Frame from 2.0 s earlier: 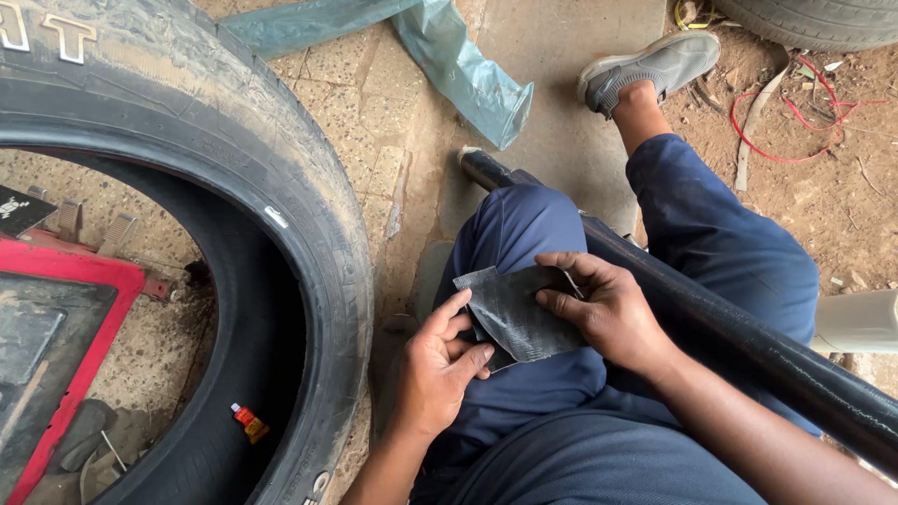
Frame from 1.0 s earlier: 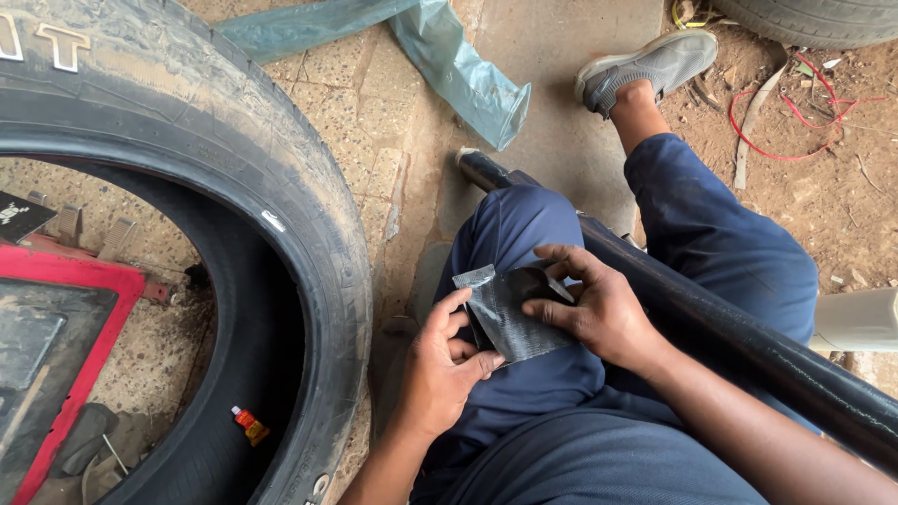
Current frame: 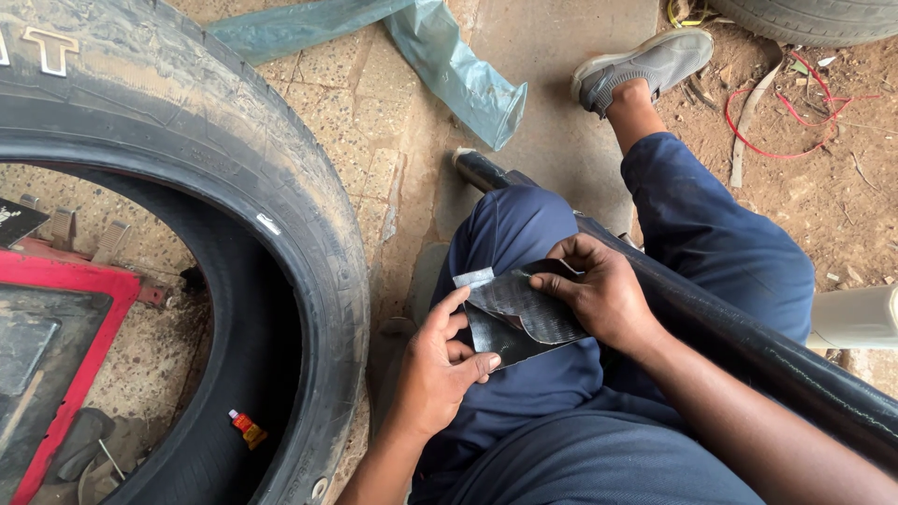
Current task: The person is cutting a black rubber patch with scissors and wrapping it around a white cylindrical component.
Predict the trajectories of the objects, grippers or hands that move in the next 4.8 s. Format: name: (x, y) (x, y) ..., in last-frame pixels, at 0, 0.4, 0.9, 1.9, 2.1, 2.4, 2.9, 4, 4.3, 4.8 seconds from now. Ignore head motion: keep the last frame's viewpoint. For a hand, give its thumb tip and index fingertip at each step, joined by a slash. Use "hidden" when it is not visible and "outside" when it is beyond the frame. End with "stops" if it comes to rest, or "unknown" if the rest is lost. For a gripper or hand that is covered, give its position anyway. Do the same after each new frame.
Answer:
left hand: (495, 358)/(465, 290) (497, 359)/(467, 288) (499, 361)/(469, 287) (496, 362)/(474, 295) (492, 358)/(469, 294) (487, 357)/(467, 288) (481, 361)/(464, 289) (485, 349)/(457, 283) (482, 349)/(456, 285) (475, 328)/(447, 304)
right hand: (537, 280)/(547, 266) (534, 281)/(547, 271) (539, 280)/(549, 269) (543, 276)/(549, 275) (548, 273)/(545, 273) (560, 294)/(548, 277) (574, 296)/(553, 279) (560, 334)/(554, 245) (556, 337)/(543, 254) (558, 346)/(541, 264)

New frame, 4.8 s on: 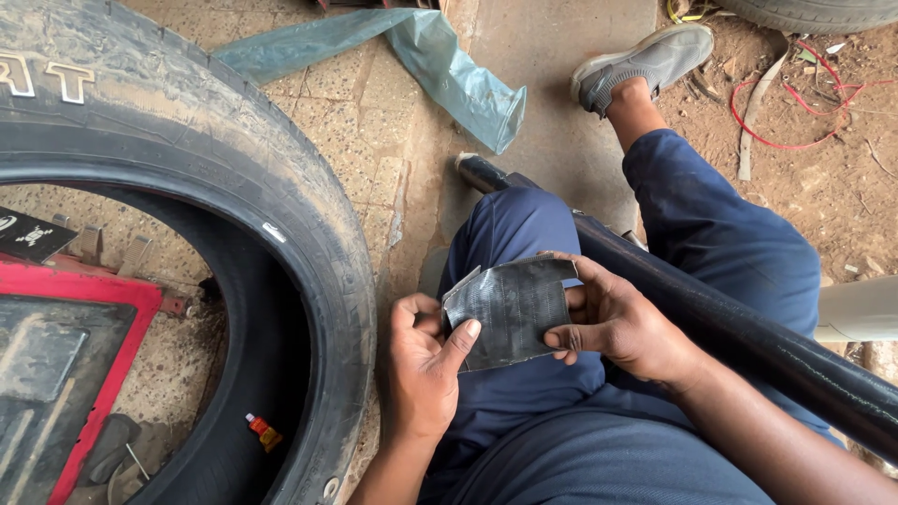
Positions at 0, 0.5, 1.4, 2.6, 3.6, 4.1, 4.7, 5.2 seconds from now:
black rubber patch: (509, 313) (524, 323) (529, 345) (537, 414) (515, 385) (546, 400) (544, 364) (540, 351)
left hand: (471, 325)/(444, 303) (481, 320)/(499, 318) (491, 314)/(498, 327) (483, 321)/(492, 346) (463, 305)/(458, 340) (493, 327)/(499, 345) (510, 355)/(524, 352) (524, 345)/(523, 335)
right hand: (553, 339)/(535, 261) (549, 326)/(530, 296) (547, 335)/(525, 314) (512, 391)/(494, 358) (536, 405)/(548, 397) (526, 365)/(541, 355) (540, 327)/(555, 322) (551, 326)/(551, 313)

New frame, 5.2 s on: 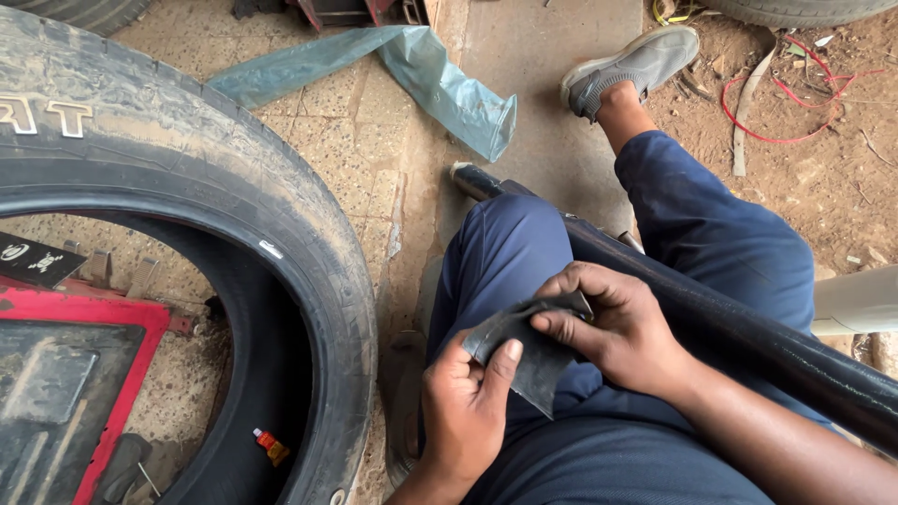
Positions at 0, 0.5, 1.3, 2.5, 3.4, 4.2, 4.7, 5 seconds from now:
black rubber patch: (530, 351) (539, 353) (524, 334) (508, 288) (519, 359) (504, 289) (523, 330) (534, 331)
left hand: (513, 345)/(513, 336) (513, 346)/(519, 334) (495, 319)/(499, 325) (438, 300)/(401, 264) (512, 350)/(502, 327) (533, 351)/(543, 318) (471, 308)/(473, 290) (478, 307)/(491, 308)
right hand: (540, 326)/(540, 313) (550, 306)/(551, 325) (542, 305)/(542, 307) (569, 294)/(545, 295) (548, 352)/(538, 344) (567, 327)/(537, 307) (552, 323)/(534, 312) (557, 322)/(539, 312)

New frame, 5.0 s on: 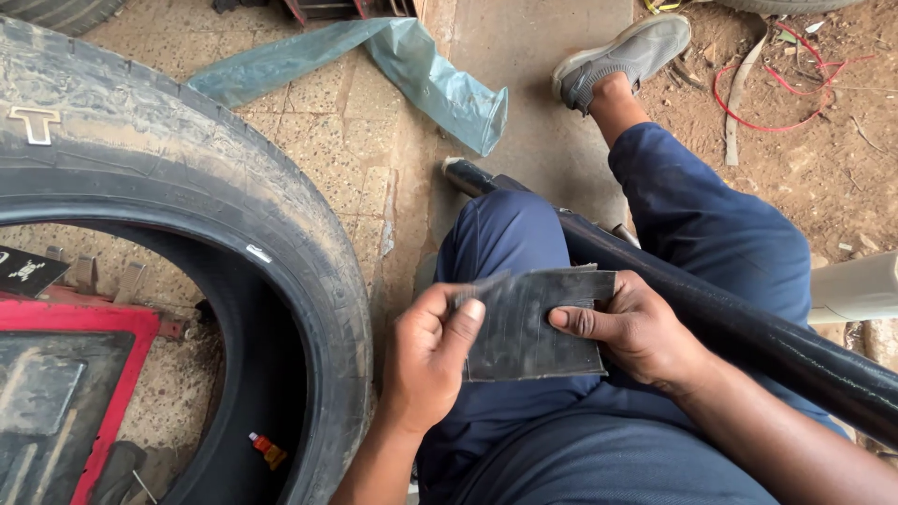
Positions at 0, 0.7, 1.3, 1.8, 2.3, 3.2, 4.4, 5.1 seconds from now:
black rubber patch: (533, 325) (509, 322) (494, 271) (464, 263) (425, 251) (459, 254) (504, 273) (482, 269)
large metal scissors: hidden hidden hidden hidden hidden (582, 305) (568, 294) (564, 290)
left hand: (476, 303)/(489, 303) (455, 293)/(465, 300) (458, 267)/(469, 256) (426, 270)/(442, 264) (396, 274)/(419, 295) (415, 268)/(434, 262) (481, 279)/(489, 279) (460, 280)/(468, 276)
right hand: (556, 316)/(537, 306) (556, 316)/(545, 306) (591, 274)/(580, 277) (548, 319)/(545, 311) (595, 330)/(596, 320) (635, 374)/(577, 356) (597, 344)/(544, 331) (592, 349)/(550, 332)

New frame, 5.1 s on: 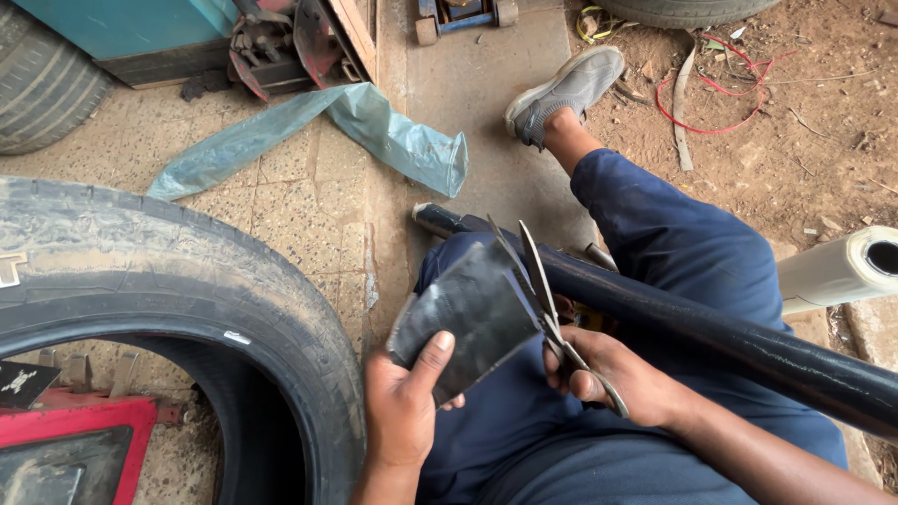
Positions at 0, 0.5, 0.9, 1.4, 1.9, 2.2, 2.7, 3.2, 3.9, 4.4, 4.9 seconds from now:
black rubber patch: (466, 318) (447, 323) (478, 331) (499, 355) (479, 371) (485, 373) (478, 374) (484, 378) (480, 380) (469, 385) (480, 388)
large metal scissors: (551, 325) (554, 342) (555, 345) (555, 341) (534, 355) (538, 353) (531, 353) stops
left hand: (445, 334)/(453, 327) (424, 338)/(434, 336) (458, 349)/(469, 346) (478, 368)/(492, 368) (460, 383)/(474, 390) (467, 387)/(479, 395) (460, 385)/(474, 397) (465, 389)/(477, 392) (464, 393)/(475, 412) (451, 400)/(460, 412) (462, 397)/(473, 405)
right hand: (587, 387)/(546, 367) (593, 410)/(563, 392) (596, 405)/(560, 393) (591, 391)/(559, 393) (543, 409)/(561, 411) (568, 405)/(558, 401) (550, 403)/(564, 406) (545, 396)/(559, 408) (541, 396)/(558, 410) (564, 395)/(573, 414) (548, 390)/(551, 408)

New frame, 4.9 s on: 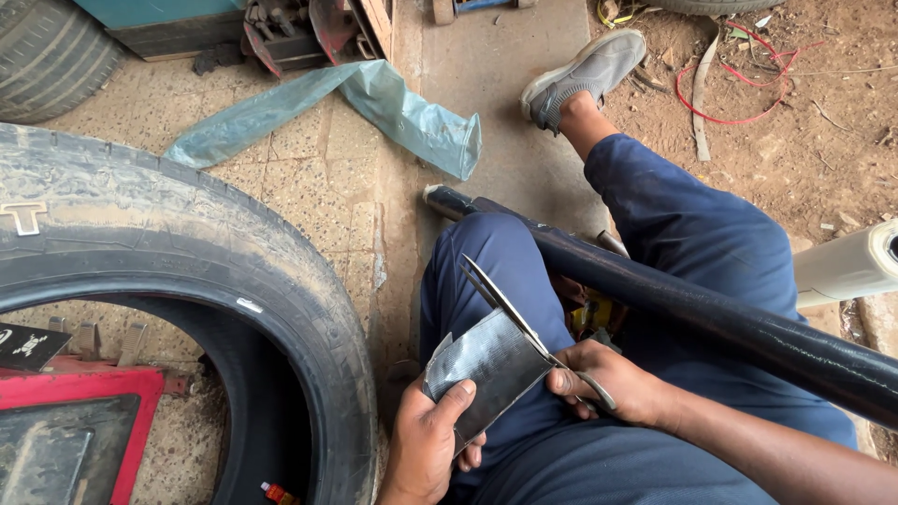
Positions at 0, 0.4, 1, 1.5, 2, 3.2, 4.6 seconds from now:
black rubber patch: (485, 372) (437, 355) (523, 377) (476, 325) (491, 313) (494, 336) (507, 355)
large metal scissors: (536, 342) (537, 345) (534, 264) (557, 267) (545, 333) stops
left hand: (468, 380)/(478, 388) (419, 372)/(429, 382) (473, 349)/(498, 350) (468, 318)/(467, 305) (482, 307)/(480, 304) (488, 327)/(491, 325) (502, 346)/(511, 337)
right hand: (553, 376)/(555, 396) (570, 398)/(579, 400) (522, 348)/(526, 330) (549, 322)/(547, 321) (567, 389)/(544, 385) (554, 383)/(543, 383) (589, 382)/(549, 382)

